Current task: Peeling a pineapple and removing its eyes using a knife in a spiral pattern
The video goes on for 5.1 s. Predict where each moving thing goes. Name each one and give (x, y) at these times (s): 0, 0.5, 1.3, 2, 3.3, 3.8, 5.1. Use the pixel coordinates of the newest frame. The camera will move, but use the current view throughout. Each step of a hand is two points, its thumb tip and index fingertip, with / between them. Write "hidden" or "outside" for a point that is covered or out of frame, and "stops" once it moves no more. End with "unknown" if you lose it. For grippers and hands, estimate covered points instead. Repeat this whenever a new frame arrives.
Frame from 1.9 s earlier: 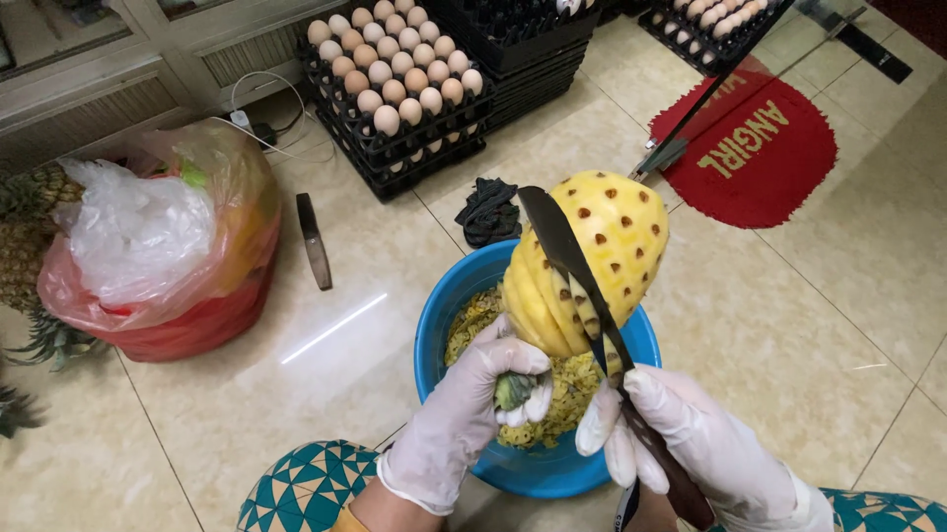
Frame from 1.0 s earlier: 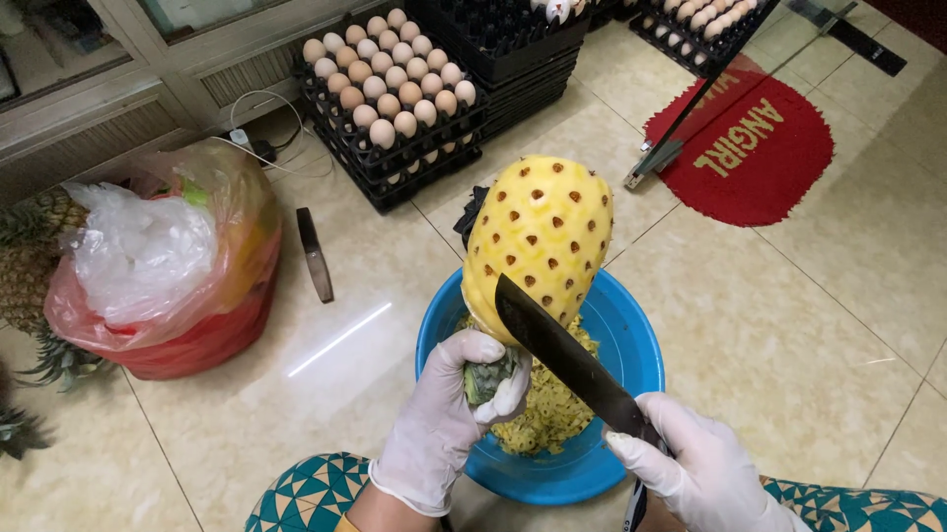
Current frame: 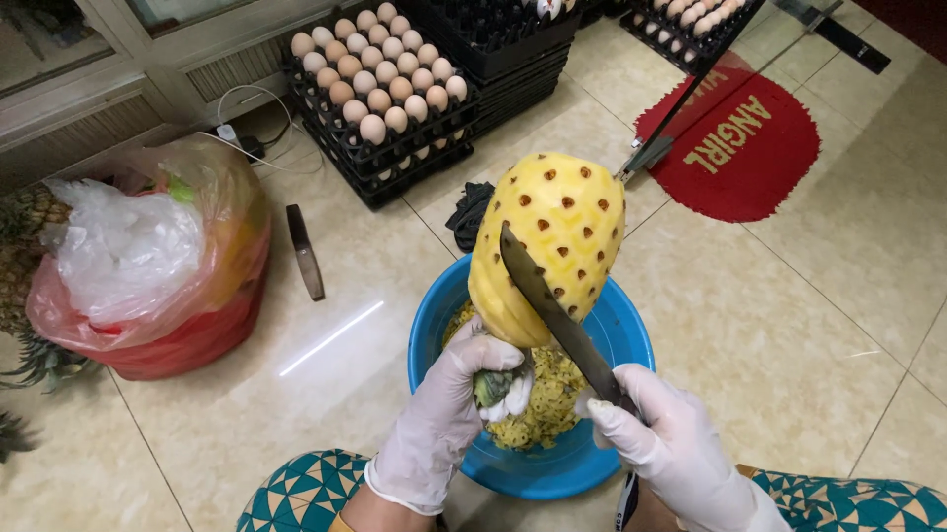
peeled yellow pineapple: (546, 250) (536, 253) (547, 258) (581, 279) (557, 272) stops
large dark knife with wooden handle: (583, 352) (626, 357) (614, 363) (620, 343) (599, 374) (595, 354) (637, 368)
left hand: (512, 355)/(547, 347) (495, 346)/(499, 391) (498, 356)/(542, 359) (530, 376)/(559, 351) (507, 377)/(535, 392) (513, 376)/(542, 392) (502, 372)/(537, 407)
right hand: (594, 403)/(602, 418) (660, 398)/(611, 476) (646, 406)/(636, 478) (646, 381)/(601, 450) (616, 422)/(624, 437) (614, 418)/(629, 441) (671, 420)/(626, 484)

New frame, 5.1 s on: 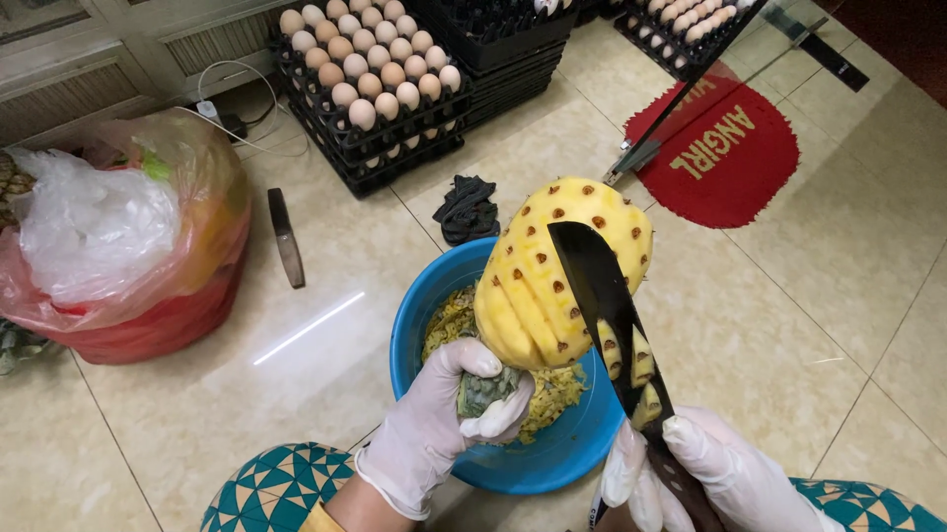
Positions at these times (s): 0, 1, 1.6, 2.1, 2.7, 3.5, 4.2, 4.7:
peeled yellow pineapple: (556, 273) (568, 291) (569, 290) (583, 300) (539, 269) (524, 257) (539, 263) (589, 314)
large dark knife with wooden handle: (630, 366) (637, 382) (628, 353) (633, 342) (699, 305) (608, 413) (740, 457) (628, 308)
left hand: (494, 367)/(528, 403) (501, 387)/(547, 406) (516, 386)/(521, 422) (534, 396)/(537, 422) (516, 355)/(551, 340) (505, 343)/(507, 351) (514, 349)/(518, 391) (542, 393)/(547, 431)
right hand: (663, 420)/(614, 482) (665, 435)/(599, 443) (656, 379)/(610, 461) (659, 365)/(607, 447) (719, 356)/(619, 405) (614, 431)/(637, 434) (717, 429)/(707, 472) (655, 318)/(592, 290)

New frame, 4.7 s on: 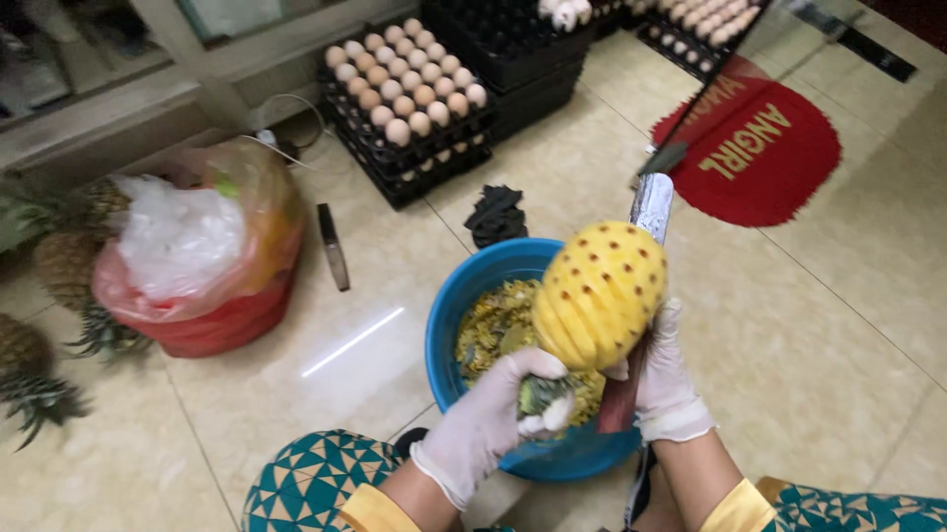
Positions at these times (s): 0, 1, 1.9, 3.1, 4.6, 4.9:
peeled yellow pineapple: (599, 296) (558, 277) (494, 242) (509, 248) (529, 262) (535, 263)
large dark knife with wooden handle: (642, 296) (658, 251) (583, 340) (571, 334) (604, 334) (604, 328)
left hand: (557, 369)/(561, 404) (557, 356)/(482, 234) (510, 322)/(431, 221) (509, 320)/(428, 223) (507, 354)/(478, 230) (509, 353)/(481, 226)
right hand: (668, 303)/(609, 280) (667, 290)/(630, 278) (597, 381)/(608, 380) (582, 384)/(570, 389) (625, 357)/(578, 424) (625, 349)/(577, 418)

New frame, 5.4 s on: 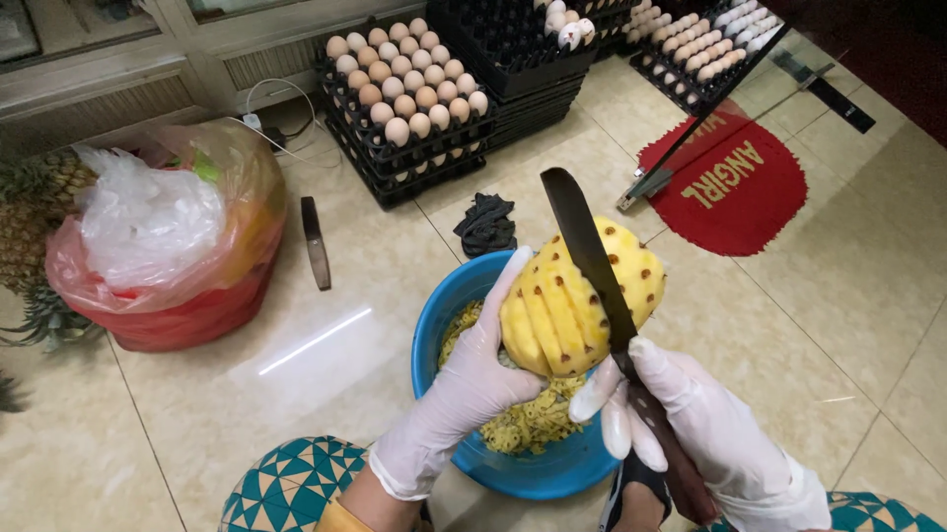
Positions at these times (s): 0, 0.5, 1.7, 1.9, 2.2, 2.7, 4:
peeled yellow pineapple: (577, 297) (537, 260) (556, 267) (573, 280) (576, 287) (560, 279) (587, 304)
large dark knife with wooden handle: (621, 332) (616, 351) (602, 332) (607, 313) (605, 344) (646, 345) (684, 307)
left hand: (537, 383)/(523, 250) (528, 350)/(482, 233) (534, 354)/(500, 230) (552, 353)/(517, 236) (549, 369)/(527, 251) (539, 365)/(520, 258) (550, 377)/(538, 256)
right hand: (638, 336)/(576, 407) (626, 399)/(601, 405) (613, 374)/(592, 387) (614, 352)/(589, 368) (617, 401)/(612, 415) (672, 366)/(600, 433) (701, 330)/(620, 381)

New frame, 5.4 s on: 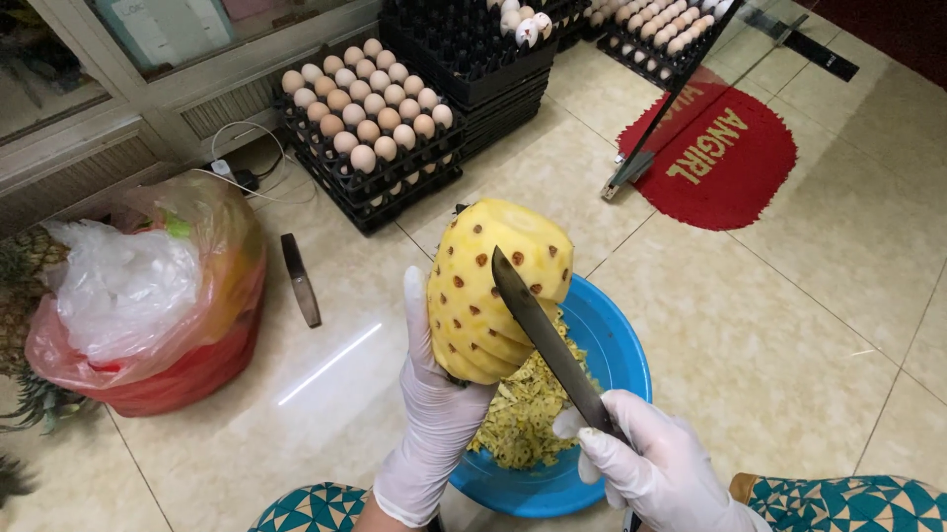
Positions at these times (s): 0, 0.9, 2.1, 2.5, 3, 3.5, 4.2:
peeled yellow pineapple: (499, 291) (512, 300) (513, 299) (525, 306) (526, 302) (500, 291) (494, 296)
large dark knife with wooden handle: (571, 377) (604, 342) (600, 341) (609, 332) (662, 308) (584, 361) (562, 364)
left hand: (504, 346)/(406, 288) (525, 359)/(439, 280) (519, 361)/(438, 279) (529, 371)/(448, 281) (517, 358)/(448, 278) (437, 269)/(500, 255) (422, 271)/(496, 255)
right hand: (586, 429)/(569, 432) (634, 369)/(545, 445) (625, 366)/(549, 439) (636, 358)/(555, 433) (696, 340)/(588, 412) (595, 406)/(594, 427) (578, 418)/(567, 425)

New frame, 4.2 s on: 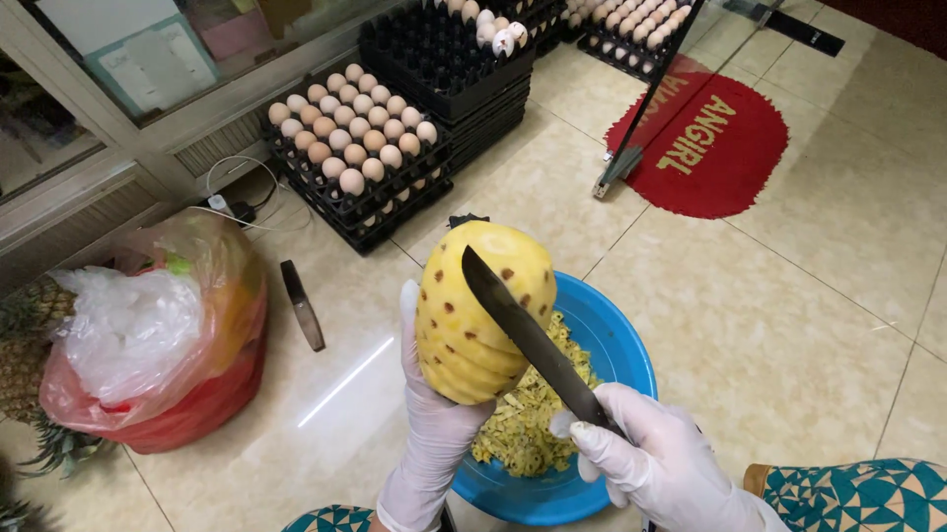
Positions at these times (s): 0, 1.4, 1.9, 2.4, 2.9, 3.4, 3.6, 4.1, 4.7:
peeled yellow pineapple: (484, 312) (506, 314) (502, 314) (510, 322) (531, 331) (502, 320) (499, 320) (508, 330) (503, 323)
large dark knife with wooden handle: (559, 372) (603, 359) (603, 353) (606, 350) (620, 333) (586, 379) (582, 391) (578, 386) (639, 356)
left hand: (410, 294)/(484, 271) (449, 309)/(474, 280) (472, 337)/(438, 286) (446, 296)/(503, 281) (451, 288)/(516, 277) (434, 289)/(513, 282) (432, 296)/(499, 285) (439, 315)/(485, 286) (459, 340)/(473, 307)
right hand: (577, 427)/(569, 433) (637, 374)/(557, 472) (636, 369)/(558, 464) (641, 370)/(563, 472) (653, 339)/(575, 442) (622, 443)/(589, 451) (606, 450)/(625, 474) (595, 441)/(591, 455) (659, 398)/(598, 423)

